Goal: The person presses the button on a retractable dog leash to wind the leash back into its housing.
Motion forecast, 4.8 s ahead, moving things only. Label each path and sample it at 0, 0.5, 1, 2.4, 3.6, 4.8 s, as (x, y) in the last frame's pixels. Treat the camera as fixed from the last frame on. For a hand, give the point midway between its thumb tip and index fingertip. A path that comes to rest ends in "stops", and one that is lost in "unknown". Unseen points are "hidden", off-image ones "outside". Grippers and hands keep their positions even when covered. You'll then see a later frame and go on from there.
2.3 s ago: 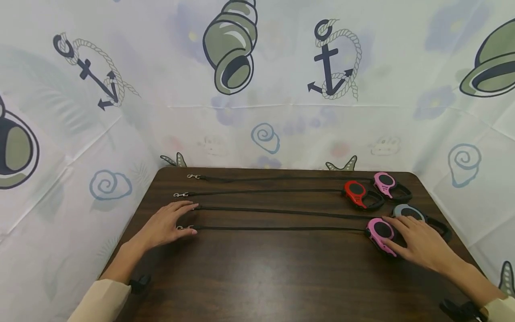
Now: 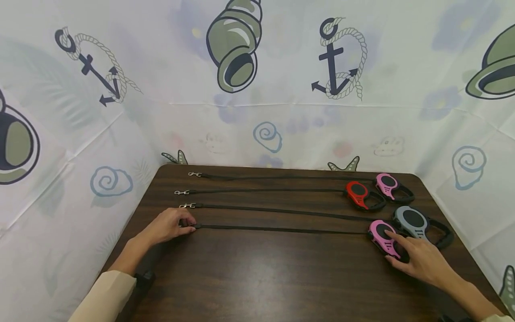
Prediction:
pink retractable dog leash: (386, 235) (387, 236) (389, 235) (388, 226) (388, 223) (384, 218)
left hand: (189, 227) (187, 227) (186, 223) (180, 211) (177, 209) (179, 205)
right hand: (378, 246) (379, 245) (381, 238) (386, 215) (387, 210) (382, 208)

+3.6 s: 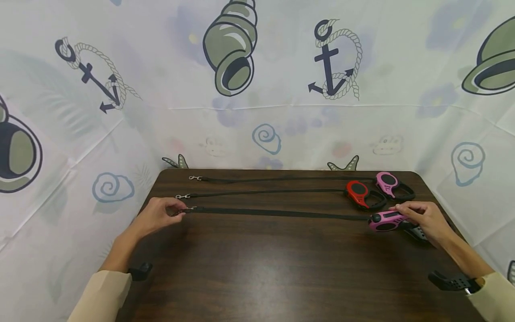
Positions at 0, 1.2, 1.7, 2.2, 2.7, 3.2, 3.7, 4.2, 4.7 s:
pink retractable dog leash: (388, 221) (384, 216) (378, 214) (373, 213) (366, 212) (360, 211) (352, 213) (342, 214) (332, 215)
left hand: (178, 213) (180, 208) (186, 207) (195, 206) (201, 206) (207, 206) (213, 208) (218, 210) (225, 212)
right hand: (387, 209) (382, 206) (376, 207) (369, 207) (364, 205) (357, 206) (349, 208) (338, 208) (328, 210)

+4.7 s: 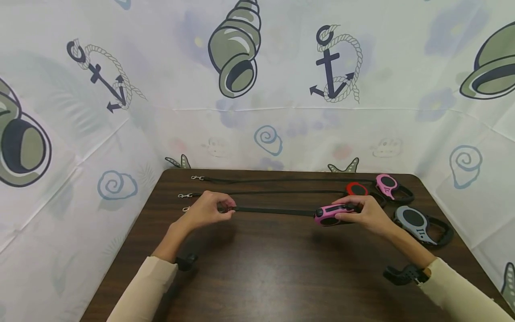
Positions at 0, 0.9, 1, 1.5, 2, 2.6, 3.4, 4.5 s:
pink retractable dog leash: (332, 215) (313, 217) (311, 217) (298, 218) (292, 218) (290, 220) (299, 228) (310, 228)
left hand: (227, 210) (241, 214) (242, 215) (249, 216) (256, 218) (262, 220) (273, 227) (284, 223)
right hand: (328, 210) (309, 213) (306, 213) (293, 214) (286, 214) (285, 215) (295, 219) (308, 219)

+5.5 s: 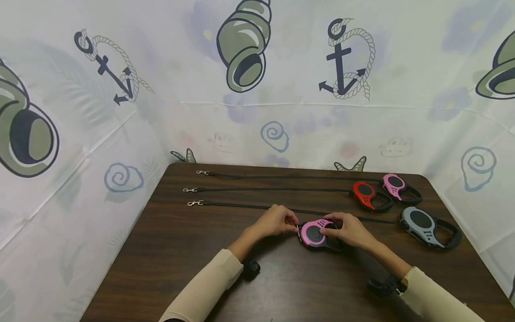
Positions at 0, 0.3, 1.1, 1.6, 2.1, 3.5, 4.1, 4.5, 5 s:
left hand: (291, 228) (291, 229) (279, 224) (252, 217) (223, 212) (197, 204) (198, 203) stops
right hand: (315, 224) (315, 226) (326, 220) (342, 219) (371, 216) (412, 230) (417, 233) (418, 237) (415, 233)

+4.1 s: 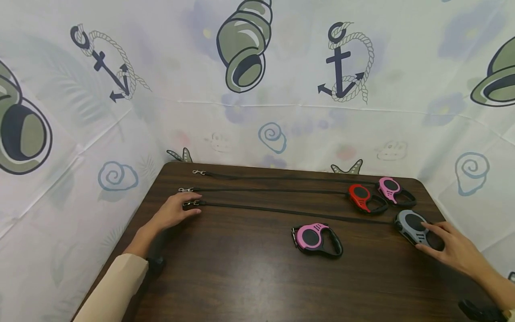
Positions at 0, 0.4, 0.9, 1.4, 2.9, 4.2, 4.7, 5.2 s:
left hand: (194, 204) (197, 204) (197, 203) (197, 204) (192, 201) (183, 200) (178, 200) (175, 198)
right hand: (411, 236) (412, 239) (409, 236) (409, 234) (411, 225) (414, 218) (419, 208) (418, 207)

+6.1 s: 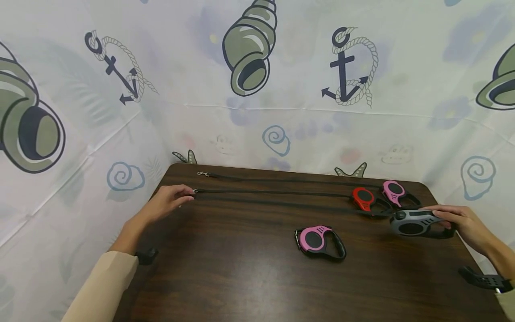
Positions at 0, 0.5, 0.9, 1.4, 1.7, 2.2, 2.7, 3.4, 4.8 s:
gray retractable dog leash: (416, 223) (413, 224) (407, 224) (405, 224) (401, 223) (392, 222) (383, 221) (373, 219) (350, 218)
left hand: (187, 197) (190, 201) (196, 204) (203, 205) (207, 204) (214, 203) (219, 203) (226, 203) (237, 205)
right hand: (418, 209) (416, 210) (412, 210) (408, 212) (403, 213) (393, 212) (385, 212) (373, 210) (350, 210)

